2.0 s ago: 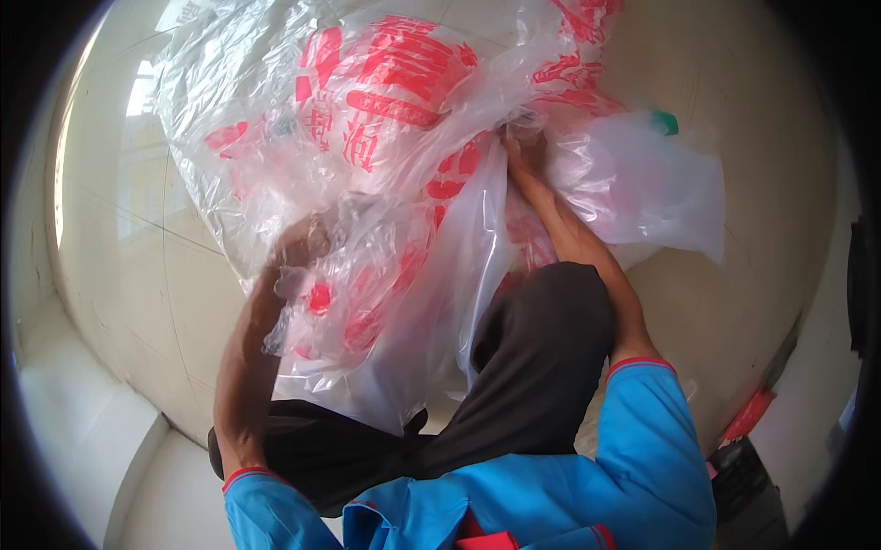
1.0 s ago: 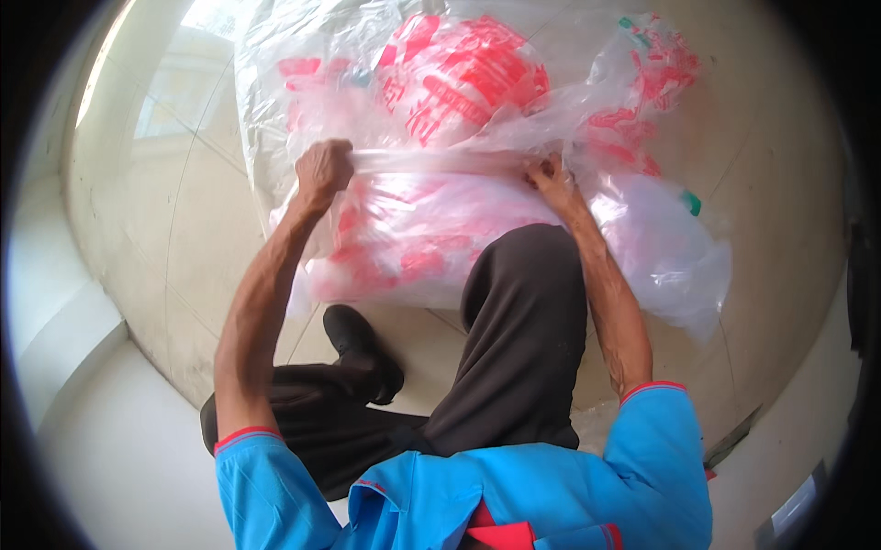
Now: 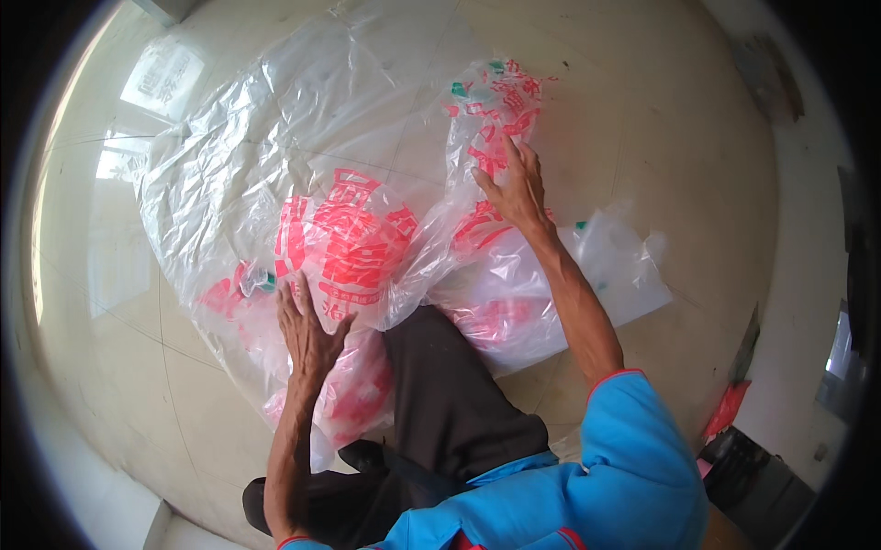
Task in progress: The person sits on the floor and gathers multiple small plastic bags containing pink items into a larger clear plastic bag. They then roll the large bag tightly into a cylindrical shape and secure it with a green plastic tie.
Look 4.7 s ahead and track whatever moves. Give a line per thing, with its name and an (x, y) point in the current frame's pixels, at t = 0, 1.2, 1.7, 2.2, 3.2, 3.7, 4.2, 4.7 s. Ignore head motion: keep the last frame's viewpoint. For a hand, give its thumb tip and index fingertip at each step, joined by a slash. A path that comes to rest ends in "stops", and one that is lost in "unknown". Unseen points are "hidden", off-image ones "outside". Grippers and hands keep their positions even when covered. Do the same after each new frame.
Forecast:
large clear plastic bag: (365, 234) (380, 247) (348, 262) (366, 277) (374, 234) (363, 257) (356, 270) (352, 279)
bunch of red-printed plastic bags: (365, 247) (428, 233) (396, 260) (398, 259) (361, 265) stops
left hand: (348, 316)/(300, 274) (405, 276)/(394, 267) (405, 322)/(378, 295) (333, 397)/(314, 386) (487, 300)/(468, 276) (449, 336)/(441, 315) (436, 300)/(427, 299) (416, 324)/(398, 319)
right hand: (482, 169)/(507, 140) (520, 264)/(520, 258) (454, 208)/(464, 208) (473, 214)/(479, 196) (548, 265)/(542, 261) (479, 363)/(467, 351) (487, 380)/(489, 351) (475, 319)/(475, 297)

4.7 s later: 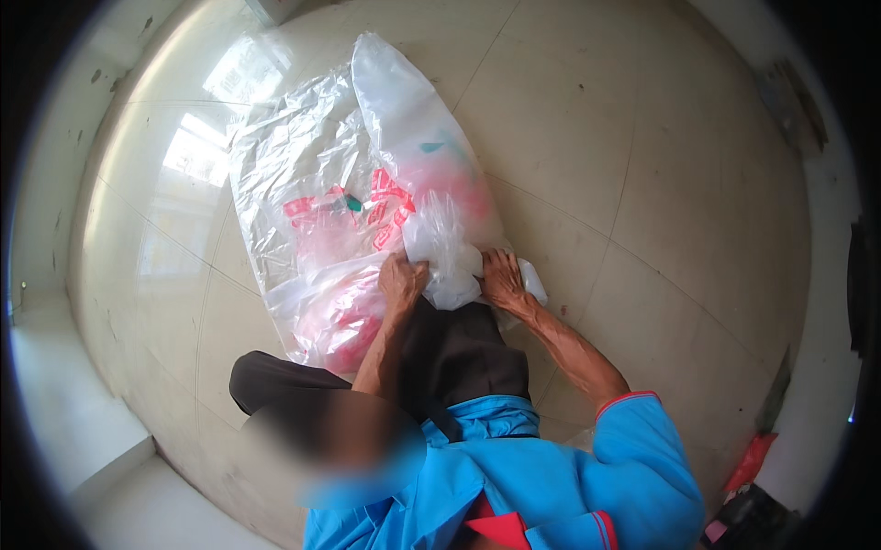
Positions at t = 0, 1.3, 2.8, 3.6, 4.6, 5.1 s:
large clear plastic bag: (379, 213) (382, 219) (386, 192) (419, 188) (409, 187) (430, 193)
left hand: (424, 260)/(410, 259) (394, 316)/(388, 298) (420, 274)/(410, 244) (429, 297)/(421, 266) (433, 303)/(418, 286) (434, 310)/(420, 282)
right hand: (479, 275)/(481, 254) (482, 254)/(485, 245) (425, 214)/(437, 206) (440, 198)/(453, 208) (424, 232)/(434, 217) (453, 233)/(466, 229)

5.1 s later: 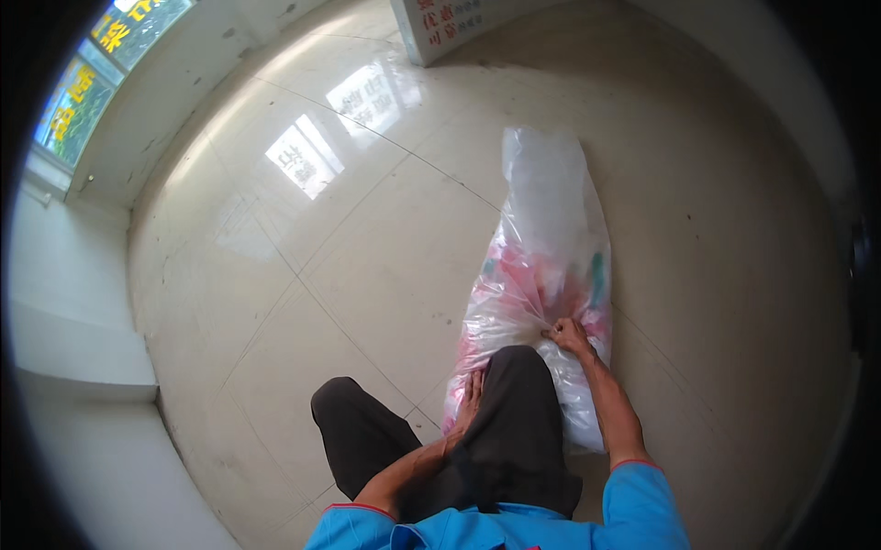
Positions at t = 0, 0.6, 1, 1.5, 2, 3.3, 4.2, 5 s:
large clear plastic bag: (540, 289) (543, 273) (553, 274) (551, 282) (559, 294) (559, 303) (577, 307) (561, 328)
left hand: (505, 409)/(503, 379) (497, 348)/(508, 323) (500, 352)/(514, 324) (468, 428)/(483, 402) (484, 437)/(500, 407) (489, 434)/(506, 403) (515, 387)/(538, 372) (502, 381)/(500, 332)
right hand: (546, 335)/(559, 334) (548, 321)/(560, 312) (545, 240)/(553, 215) (547, 316)/(553, 283) (564, 423)/(567, 391) (567, 412)/(568, 388) (566, 415)/(580, 376) (554, 420)/(558, 407)

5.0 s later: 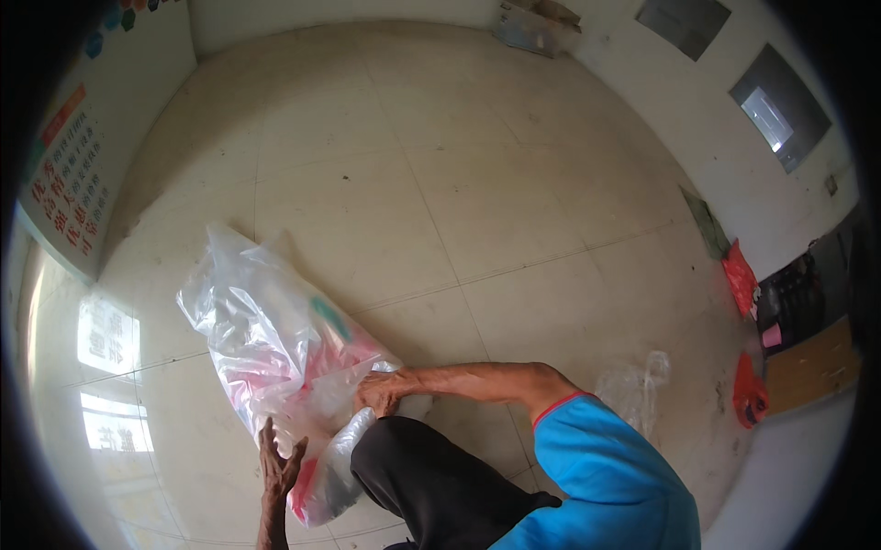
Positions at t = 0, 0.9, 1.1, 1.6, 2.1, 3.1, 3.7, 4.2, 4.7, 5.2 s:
large clear plastic bag: (296, 371) (297, 360) (300, 356) (303, 377) (307, 370) (336, 410) (333, 411) (336, 402) (323, 408) (308, 384)
left hand: (307, 447)/(271, 420) (312, 405)/(312, 406) (316, 435)/(290, 419) (296, 423)/(296, 423) (302, 423)/(295, 414) (367, 492)/(343, 444) (314, 449)/(283, 412) (345, 458)/(311, 404) (347, 463)/(325, 414) (305, 439)/(298, 392)
right hand: (378, 424)/(370, 413) (351, 411)/(344, 404) (351, 405)/(349, 399) (326, 385)/(329, 361) (344, 402)/(340, 383) (343, 390)/(346, 383) (320, 369)/(332, 370) (315, 350)/(321, 346) (338, 375)/(344, 374) (271, 343)/(257, 300)

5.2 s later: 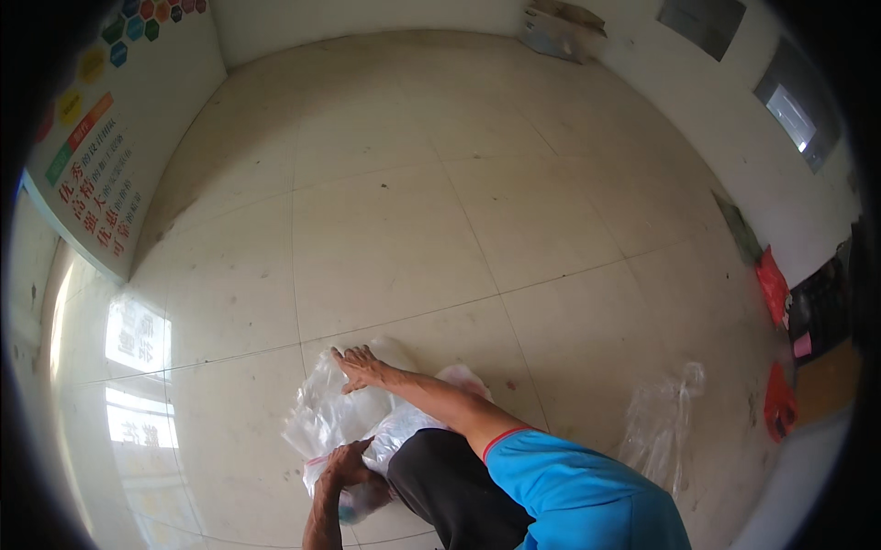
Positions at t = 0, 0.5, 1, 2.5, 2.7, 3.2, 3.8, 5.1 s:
large clear plastic bag: (385, 433) (385, 451) (391, 455) (423, 446) (422, 439) stops
long clear plastic strip: (661, 423) (661, 423) (661, 423) (661, 423) (661, 423) (643, 443) (635, 412) (526, 429)
left hand: (382, 481)/(376, 439) (367, 471)/(356, 458) (356, 473)/(351, 455) (365, 432)/(358, 418) (360, 431)/(359, 412) (417, 386)/(422, 376) (534, 464)/(534, 458) (248, 260)/(251, 250)
right hand: (350, 391)/(338, 350) (399, 444)/(397, 435) (423, 481)/(405, 449) (529, 403)/(537, 392) (641, 467)/(656, 467) (630, 480)/(635, 484) (582, 454)/(581, 456) (581, 470)/(569, 466)

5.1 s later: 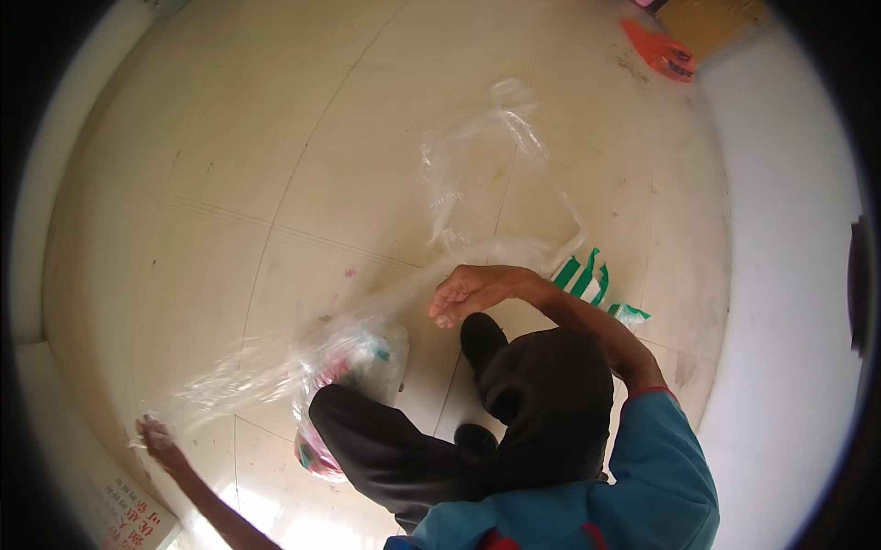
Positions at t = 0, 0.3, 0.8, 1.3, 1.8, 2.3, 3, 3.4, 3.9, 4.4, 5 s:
large clear plastic bag: (347, 378) (347, 378) (347, 378) (358, 371) (361, 369) (364, 396) (381, 353) (388, 343) (383, 348) (388, 333) (378, 361)
long clear plastic strip: (392, 302) (419, 335) (379, 338) (370, 291) (361, 302) (387, 313) (295, 358) (442, 349) (450, 327) (324, 357) (329, 349)
left hand: (155, 418)/(152, 408) (194, 442)/(194, 437) (311, 402)/(282, 389) (332, 394)/(303, 375) (343, 421)/(314, 386) (355, 445)/(347, 430) (363, 389)/(372, 386) (363, 384)/(367, 380) (373, 378)/(368, 377) (385, 377)/(373, 370) (308, 339)/(323, 347)
right hand: (453, 309)/(444, 310) (445, 309)/(444, 284) (421, 342)/(435, 343) (410, 283)/(425, 281) (399, 318)/(409, 323) (400, 313)/(412, 321) (425, 378)/(414, 367) (451, 327)/(457, 310) (459, 286)/(473, 294) (354, 374)/(346, 368) (332, 363)/(338, 360)

